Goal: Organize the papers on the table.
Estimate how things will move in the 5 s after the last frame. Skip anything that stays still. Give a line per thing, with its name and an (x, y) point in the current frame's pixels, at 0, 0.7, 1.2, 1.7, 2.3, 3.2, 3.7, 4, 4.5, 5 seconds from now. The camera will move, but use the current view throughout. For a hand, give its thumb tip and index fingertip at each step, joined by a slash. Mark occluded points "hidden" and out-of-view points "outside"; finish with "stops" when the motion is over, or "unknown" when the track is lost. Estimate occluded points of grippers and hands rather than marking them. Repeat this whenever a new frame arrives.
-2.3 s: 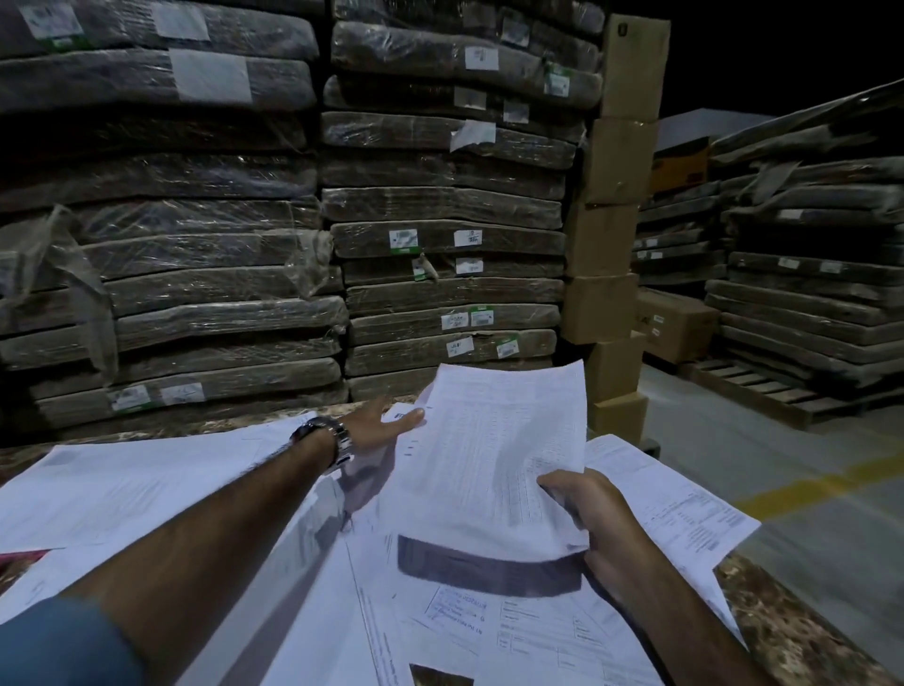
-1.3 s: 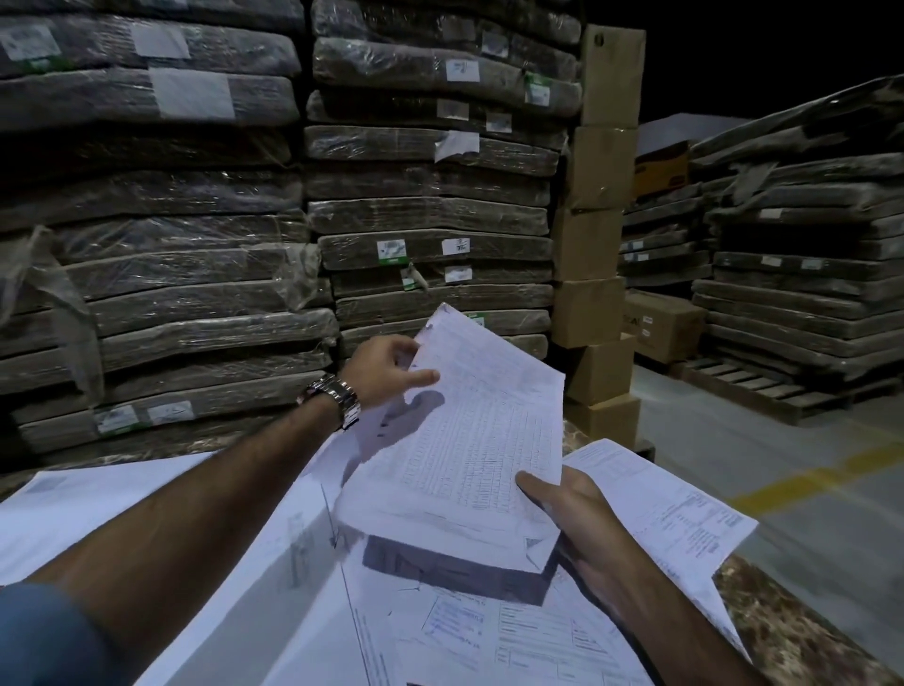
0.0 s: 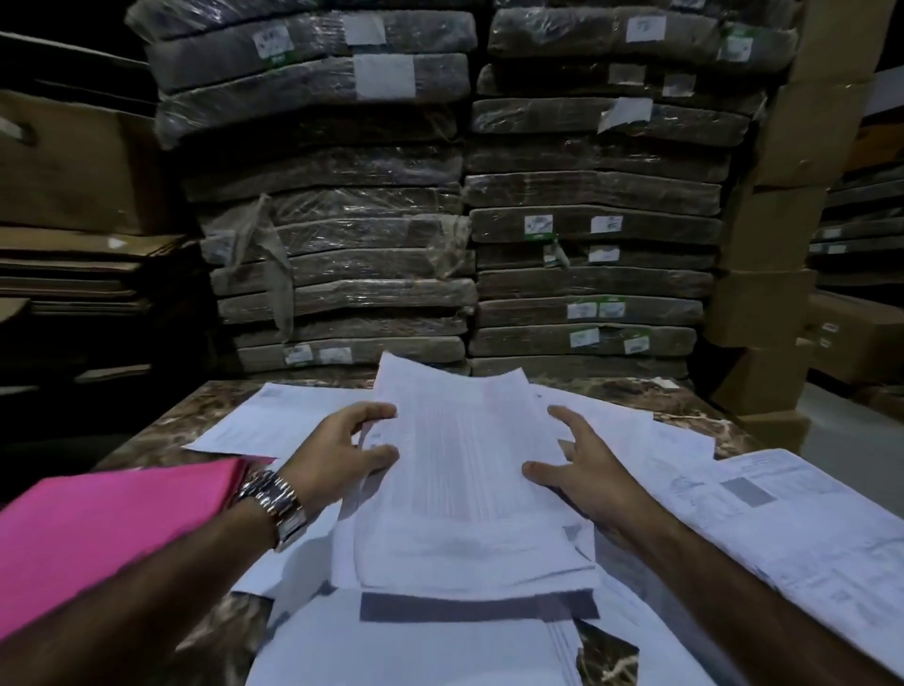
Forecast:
sheaf of papers with dense printed table: (463, 478) (407, 569) (402, 563) (400, 563) (402, 569) (425, 573) stops
sheaf of invoices with QR code: hidden (501, 436) (501, 436) (501, 436) (501, 436) (501, 436) (506, 443) (507, 433) (508, 437) (578, 411)
left hand: (397, 451)/(399, 410) (340, 551)/(325, 514) (340, 552)/(301, 552) (344, 565)/(320, 536) (342, 572)/(309, 556) (401, 529)/(388, 491) (496, 531)/(492, 486) (495, 530)/(491, 488) (498, 528)/(492, 484) (498, 530)/(492, 481)
right hand: (520, 463)/(538, 410) (477, 544)/(503, 489) (476, 525)/(515, 508) (458, 529)/(476, 532) (476, 516)/(502, 491) (539, 479)/(549, 479) (552, 470)/(553, 479) (535, 453)/(540, 464) (530, 471)/(541, 465) (628, 456)/(634, 454)

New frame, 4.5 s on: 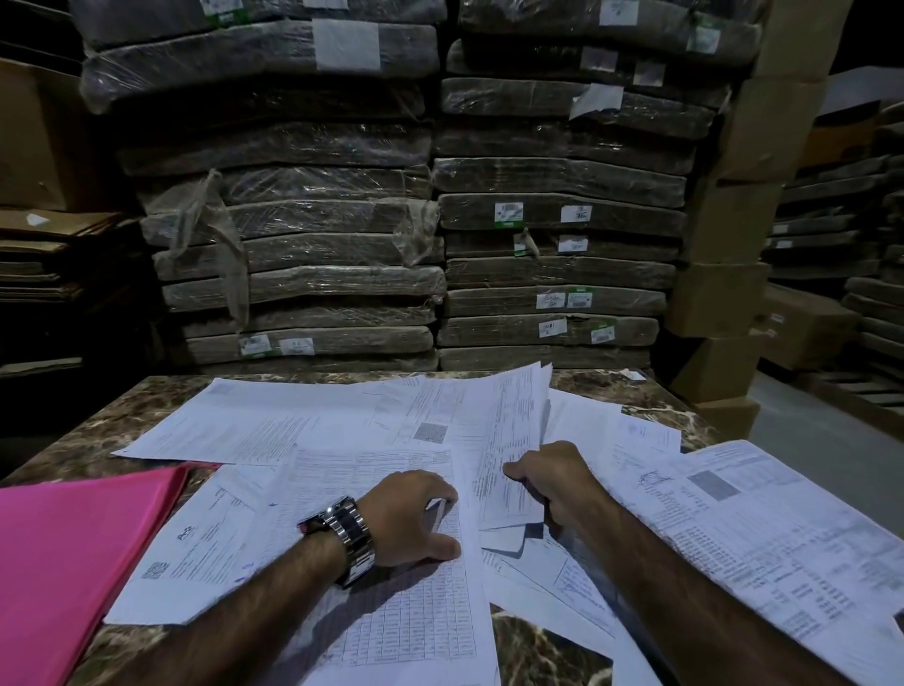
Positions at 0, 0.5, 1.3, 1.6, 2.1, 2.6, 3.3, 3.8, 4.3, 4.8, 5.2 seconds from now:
sheaf of invoices with QR code: (480, 438) (553, 410) (527, 491) (448, 540) (360, 581) (359, 596) (343, 615) (367, 623) (364, 625) (373, 616) (415, 557)
left hand: (468, 535)/(462, 487) (468, 537)/(463, 483) (450, 457)/(451, 459) (380, 491)/(379, 465) (307, 530)/(292, 470) (298, 522)/(265, 495) (302, 552)/(260, 575) (310, 560)/(256, 579) (315, 571)/(268, 573) (318, 555)/(268, 526) (529, 515)/(503, 485)
right hand: (502, 470)/(513, 463) (601, 453)/(607, 449) (588, 513)/(573, 504) (519, 532)/(507, 512) (450, 586)/(440, 553) (449, 580)/(456, 566) (461, 550)/(487, 559) (459, 565)/(466, 571) (489, 572)/(505, 570) (490, 545)/(529, 577) (627, 533)/(592, 507)

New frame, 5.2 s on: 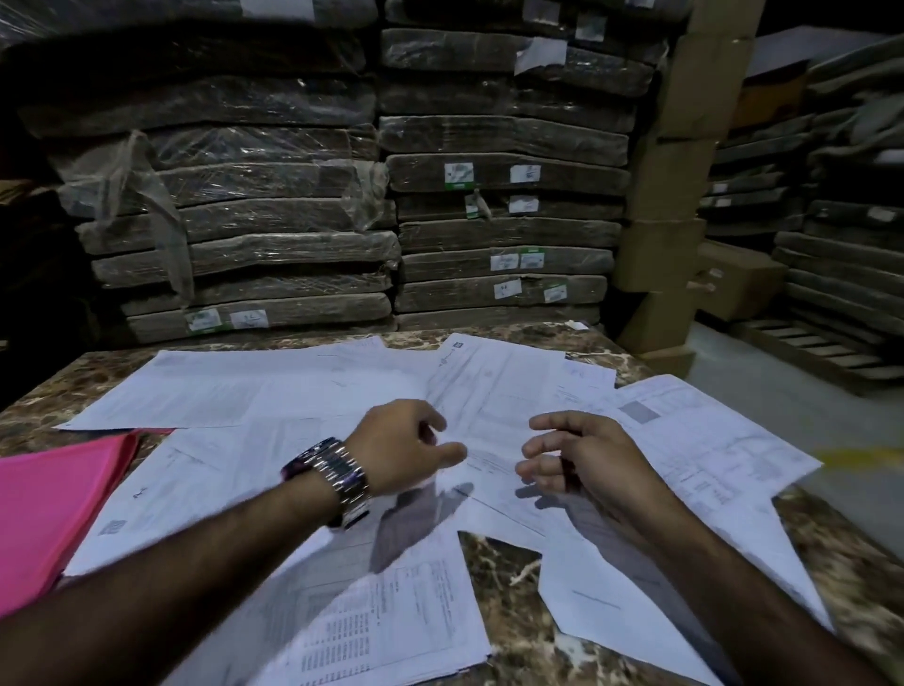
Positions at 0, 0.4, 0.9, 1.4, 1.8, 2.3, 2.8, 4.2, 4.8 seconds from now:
invoice papers with QR code and stamp: (699, 446) (699, 446) (699, 438) (640, 411) (520, 419) (346, 495) (309, 538) (319, 547) (313, 543)
left hand: (470, 442)/(450, 421) (575, 417)/(545, 405) (601, 428)/(564, 418) (547, 395)/(529, 395) (445, 421)/(429, 405) (280, 510)/(284, 457) (253, 557)/(247, 478) (269, 558)/(243, 519) (261, 563)/(226, 549)
right hand: (557, 451)/(527, 432) (653, 464)/(637, 448) (630, 470)/(642, 464) (684, 436)/(702, 437) (582, 433)/(576, 414) (425, 460)/(424, 430) (395, 510)/(410, 455) (396, 504)/(408, 493) (378, 517)/(411, 486)

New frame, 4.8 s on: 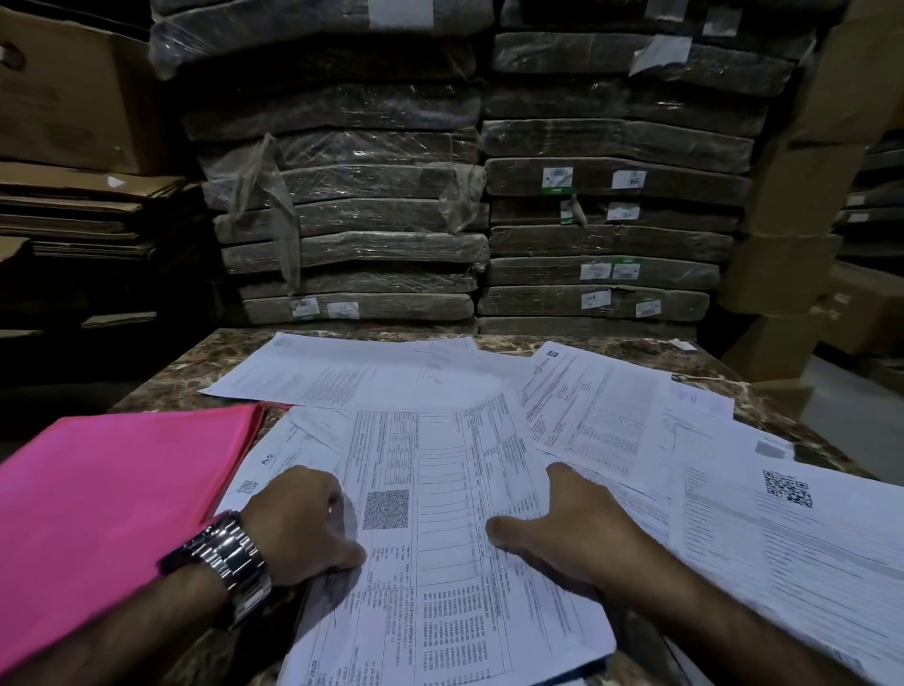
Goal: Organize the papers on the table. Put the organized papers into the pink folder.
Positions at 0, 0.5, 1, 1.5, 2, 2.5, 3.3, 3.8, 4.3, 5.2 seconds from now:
invoice papers with QR code and stamp: (441, 537) (442, 534) (444, 540) (460, 521) (477, 490) (470, 482) (400, 478) (401, 483) (403, 480) (449, 445)
pink zip folder: (110, 506) (110, 506) (110, 506) (110, 506) (110, 506) (110, 506) (110, 506) (45, 531) (17, 528) (194, 489)
left hand: (370, 544)/(342, 525) (371, 544)/(333, 523) (371, 547)/(334, 525) (379, 512)/(352, 436) (410, 466)/(419, 434) (414, 458)/(424, 432) (311, 434)/(310, 402) (236, 420)/(270, 404) (216, 434)/(231, 402) (307, 369)/(322, 347)
right hand: (487, 520)/(517, 494) (472, 489)/(473, 483) (512, 498)/(496, 481) (518, 498)/(502, 473) (524, 453)/(509, 425) (522, 461)/(511, 425) (448, 470)/(438, 440) (447, 471)/(437, 440) (448, 470)/(439, 440) (491, 433)/(475, 403)

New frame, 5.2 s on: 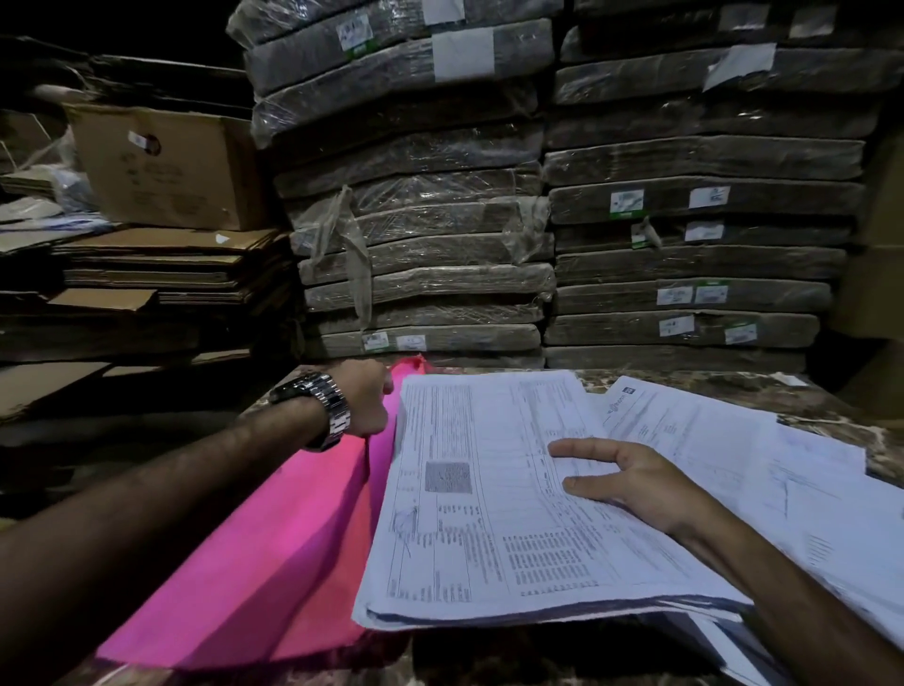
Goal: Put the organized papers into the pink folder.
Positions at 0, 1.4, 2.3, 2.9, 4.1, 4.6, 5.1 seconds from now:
invoice papers with QR code and stamp: (516, 495) (507, 500) (488, 518) (461, 521) (359, 569) (311, 579) hidden
pink zip folder: (268, 545) (341, 476) (317, 493) (313, 503) (228, 549) (160, 581) (211, 539)
left hand: (375, 410)/(389, 387) (360, 534)/(381, 528) (407, 537)/(402, 496) (409, 483)/(386, 506) (369, 489)/(350, 505) (311, 517)/(299, 537) (407, 500)/(415, 457)
right hand: (561, 484)/(543, 450) (561, 508)/(551, 482) (507, 507)/(502, 477) (478, 510)/(467, 491) (347, 518)/(338, 526) (316, 541)/(296, 534) (470, 461)/(445, 452)

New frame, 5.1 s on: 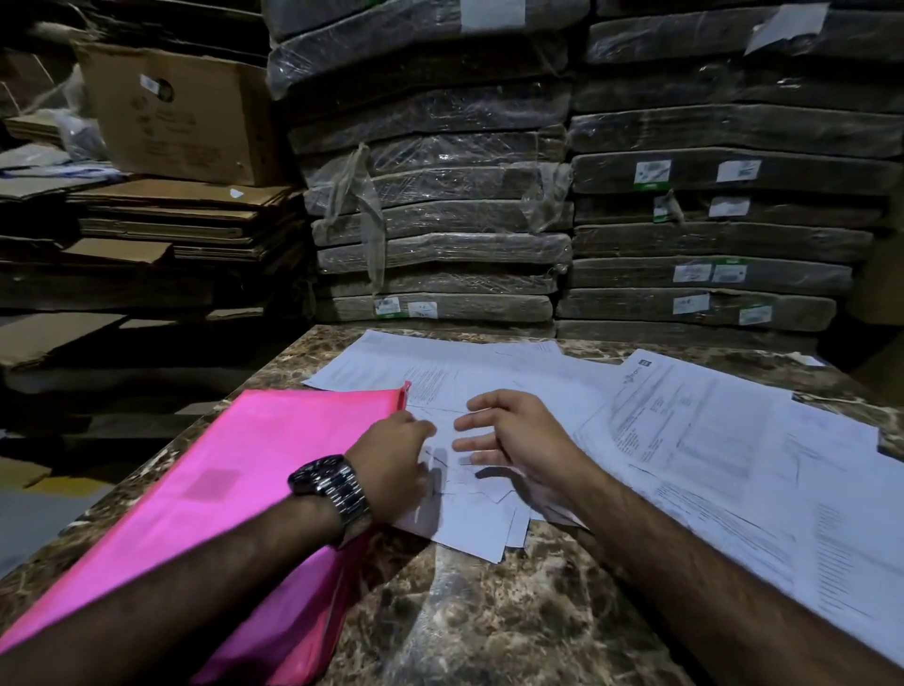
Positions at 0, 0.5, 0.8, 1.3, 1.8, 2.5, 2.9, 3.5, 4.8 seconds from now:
white letter sheets with sparse text: (452, 375) (462, 367) (465, 367) (536, 380) (546, 410) (530, 405) (529, 401) (524, 388) (655, 372)
left hand: (430, 454)/(437, 415) (513, 412)/(466, 416) (474, 390)/(467, 396) (504, 404)/(541, 403) (455, 413)/(473, 408) (464, 420)/(442, 422) (467, 434)/(443, 427) (463, 438)/(434, 433) (466, 395)/(445, 406)
right hand: (492, 420)/(468, 411) (571, 405)/(549, 387) (576, 409)/(554, 392) (589, 367)/(599, 393) (587, 443)/(589, 430) (580, 421)/(585, 396) (581, 412)/(601, 412) (562, 392)/(575, 400) (720, 399)/(710, 391)

